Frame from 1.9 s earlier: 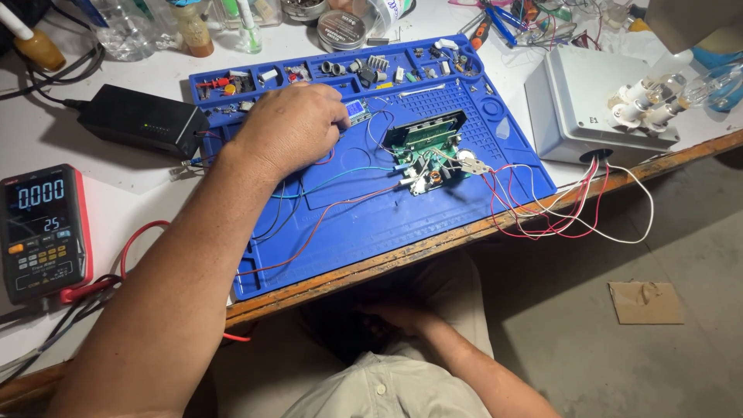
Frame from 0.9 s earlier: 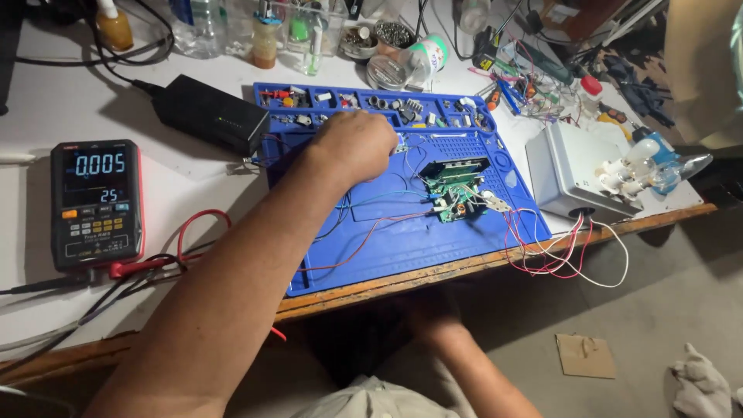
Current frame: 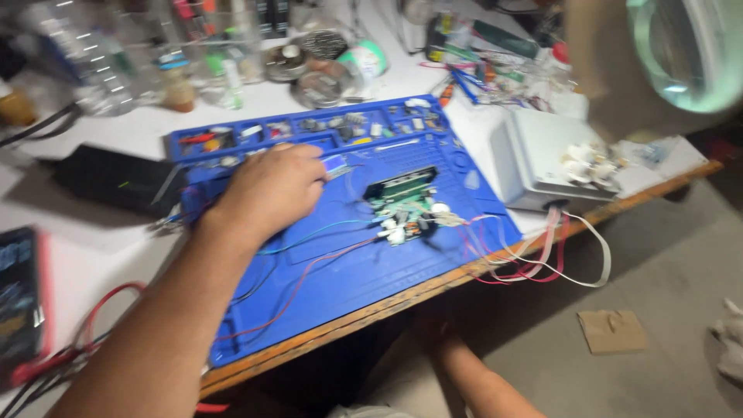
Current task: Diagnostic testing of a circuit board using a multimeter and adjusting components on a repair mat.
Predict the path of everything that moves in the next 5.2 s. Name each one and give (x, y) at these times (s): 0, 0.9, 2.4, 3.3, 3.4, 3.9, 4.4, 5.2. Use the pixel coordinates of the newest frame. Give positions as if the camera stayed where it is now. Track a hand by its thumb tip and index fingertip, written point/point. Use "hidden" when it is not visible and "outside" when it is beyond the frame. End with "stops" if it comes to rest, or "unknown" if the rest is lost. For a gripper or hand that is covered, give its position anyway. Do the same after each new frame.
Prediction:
right hand: (412, 301)/(414, 282) (414, 310)/(420, 295) (415, 307)/(417, 293) (418, 307)/(416, 298) (417, 303)/(415, 296) (417, 303)/(414, 298) (416, 303)/(415, 296) (424, 306)/(422, 296)

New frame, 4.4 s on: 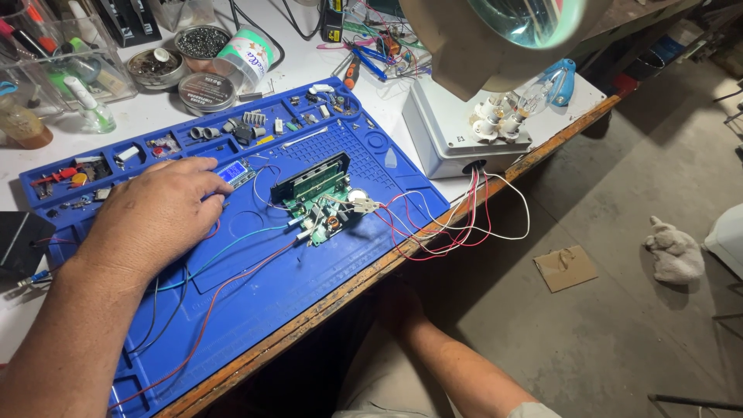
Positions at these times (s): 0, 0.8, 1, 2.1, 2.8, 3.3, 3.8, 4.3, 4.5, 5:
right hand: (370, 292)/(369, 285) (382, 291)/(379, 282) (387, 303)/(388, 292) (375, 300)/(380, 292) stops

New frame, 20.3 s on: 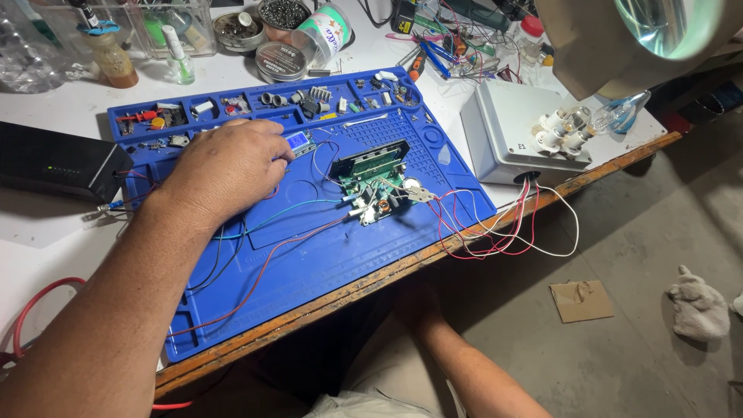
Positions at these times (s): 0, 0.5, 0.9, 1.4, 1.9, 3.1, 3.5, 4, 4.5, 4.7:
right hand: (399, 295)/(403, 294) (394, 295)/(400, 293) (396, 294)/(402, 294) (397, 293)/(403, 293) (393, 288)/(400, 284) (388, 292)/(394, 282) (390, 294)/(396, 286) (392, 292)/(398, 287) (396, 296)/(399, 294) (397, 295)/(401, 293)

